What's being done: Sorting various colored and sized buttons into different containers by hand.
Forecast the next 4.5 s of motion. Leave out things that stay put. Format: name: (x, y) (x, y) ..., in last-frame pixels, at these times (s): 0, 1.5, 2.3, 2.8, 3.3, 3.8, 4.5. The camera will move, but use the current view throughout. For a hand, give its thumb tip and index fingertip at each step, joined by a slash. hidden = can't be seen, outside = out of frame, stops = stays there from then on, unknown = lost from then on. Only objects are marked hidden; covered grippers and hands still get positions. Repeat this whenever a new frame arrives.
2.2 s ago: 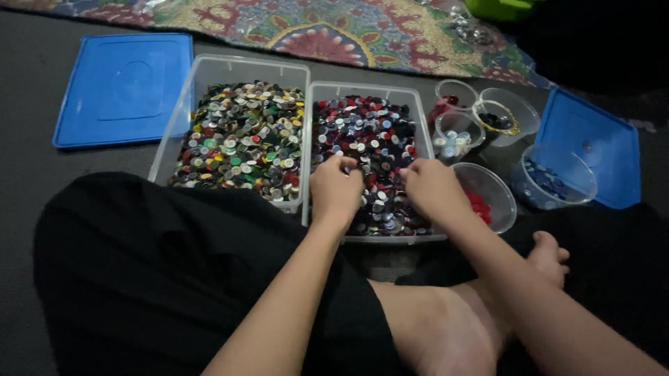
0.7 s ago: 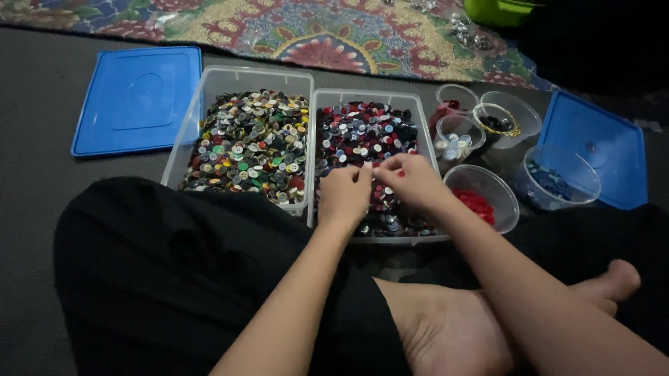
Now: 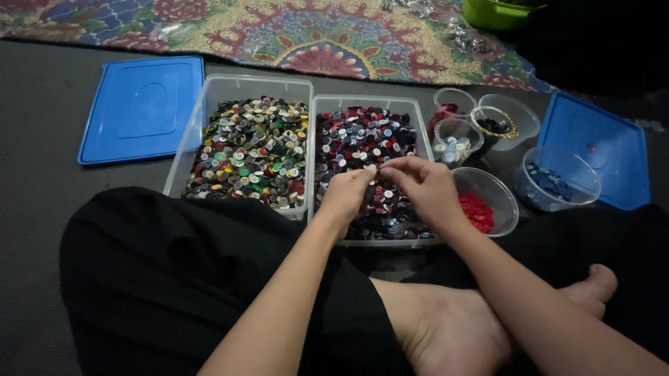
left hand: (373, 172)/(378, 178) (371, 194)/(373, 195) (362, 205)/(370, 210) (374, 196)/(374, 195) (370, 173)/(375, 181) (367, 200)/(371, 201) (367, 192)/(371, 196)
right hand: (385, 174)/(383, 168) (418, 153)/(418, 168) (392, 203)/(397, 196) (393, 196)/(396, 200) (436, 154)/(444, 176) (407, 155)/(407, 194) (399, 196)/(395, 192)

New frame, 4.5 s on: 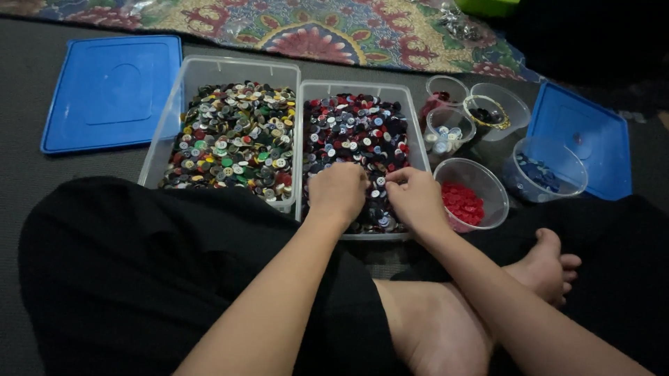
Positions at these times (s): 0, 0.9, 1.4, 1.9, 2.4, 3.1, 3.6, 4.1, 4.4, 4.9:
bunch of red buttons: hidden hidden hidden hidden hidden (431, 187) hidden hidden hidden (456, 190)
left hand: (357, 184)/(361, 187) (349, 152)/(357, 163) (364, 209)/(375, 207) (356, 200)/(354, 206) (370, 177)/(371, 170) (372, 213)/(373, 206) (364, 194)/(367, 196) (359, 203)/(370, 199) (364, 208)/(374, 208) (369, 213)/(374, 209)
right hand: (389, 187)/(385, 183) (384, 204)/(377, 201) (410, 155)/(414, 173) (413, 153)/(400, 156) (387, 164)/(383, 169) (421, 151)/(422, 166) (381, 196)/(383, 198) (385, 225)/(377, 218) (396, 208)/(388, 207) (452, 149)/(453, 164)

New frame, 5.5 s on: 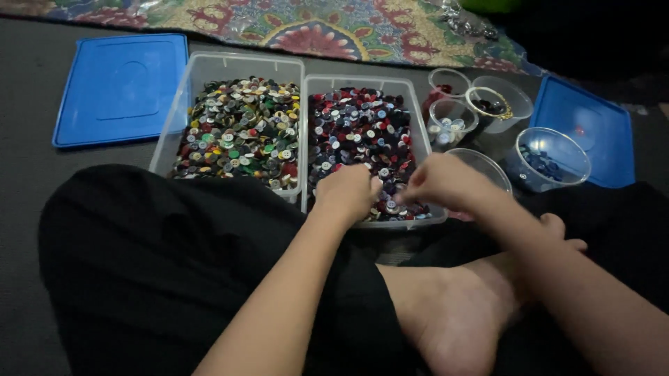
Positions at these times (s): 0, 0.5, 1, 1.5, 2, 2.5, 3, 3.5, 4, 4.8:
left hand: (373, 180)/(361, 193) (377, 204)/(383, 201) (381, 190)/(379, 193) (329, 128)/(343, 131) (341, 163)/(341, 170) (366, 162)/(364, 165) (345, 140)/(361, 149) (324, 137)/(339, 146) (319, 164)/(319, 168) (331, 192)/(337, 193)
right hand: (403, 193)/(412, 204) (435, 143)/(439, 172) (410, 215)/(415, 208) (419, 208)/(424, 206) (424, 214)/(428, 207) (407, 188)/(406, 199) (410, 161)/(405, 160) (407, 164)/(404, 156) (398, 197)/(396, 189) (410, 147)/(409, 161)

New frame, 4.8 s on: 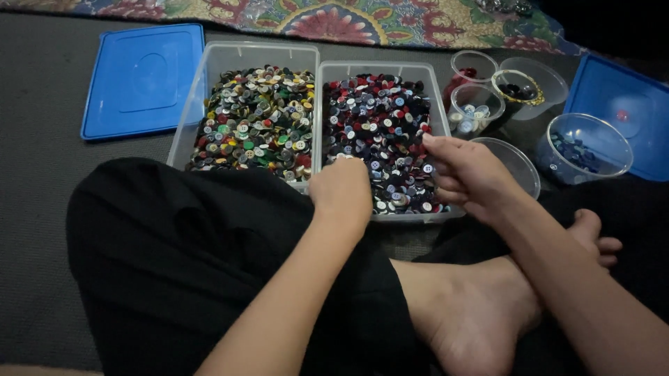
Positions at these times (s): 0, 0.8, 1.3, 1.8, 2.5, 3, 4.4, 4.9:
left hand: (345, 186)/(351, 186) (362, 139)/(375, 151) (356, 133)/(365, 149) (339, 176)/(341, 180) (352, 161)/(351, 177) (297, 120)/(306, 134) (333, 166)/(334, 168) (302, 126)/(294, 141)
right hand: (428, 139)/(426, 153) (419, 149)/(414, 152) (425, 137)/(426, 155) (375, 174)/(381, 185) (396, 153)/(396, 162) (412, 130)/(409, 151) (425, 131)/(426, 145) (372, 146)/(366, 159)

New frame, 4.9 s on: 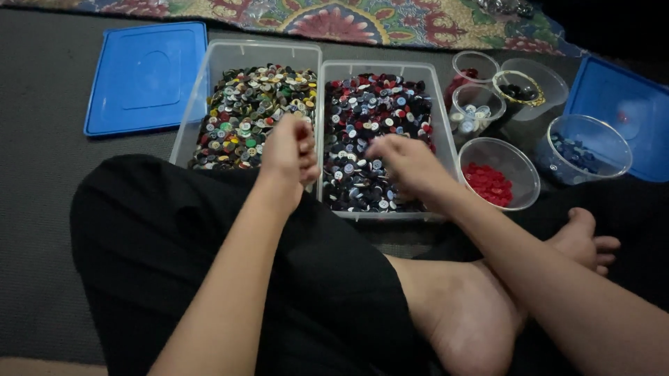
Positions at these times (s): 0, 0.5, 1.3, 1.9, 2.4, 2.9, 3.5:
left hand: (307, 124)/(298, 139) (305, 109)/(320, 132) (335, 172)/(337, 178) (331, 172)/(336, 182) (322, 121)/(325, 130) (287, 104)/(305, 117) (328, 163)/(335, 168)
right hand: (377, 144)/(370, 157) (360, 177)/(351, 169) (409, 153)/(427, 167) (422, 138)/(422, 156) (394, 141)/(384, 150) (370, 177)/(366, 171) (382, 160)/(378, 160)

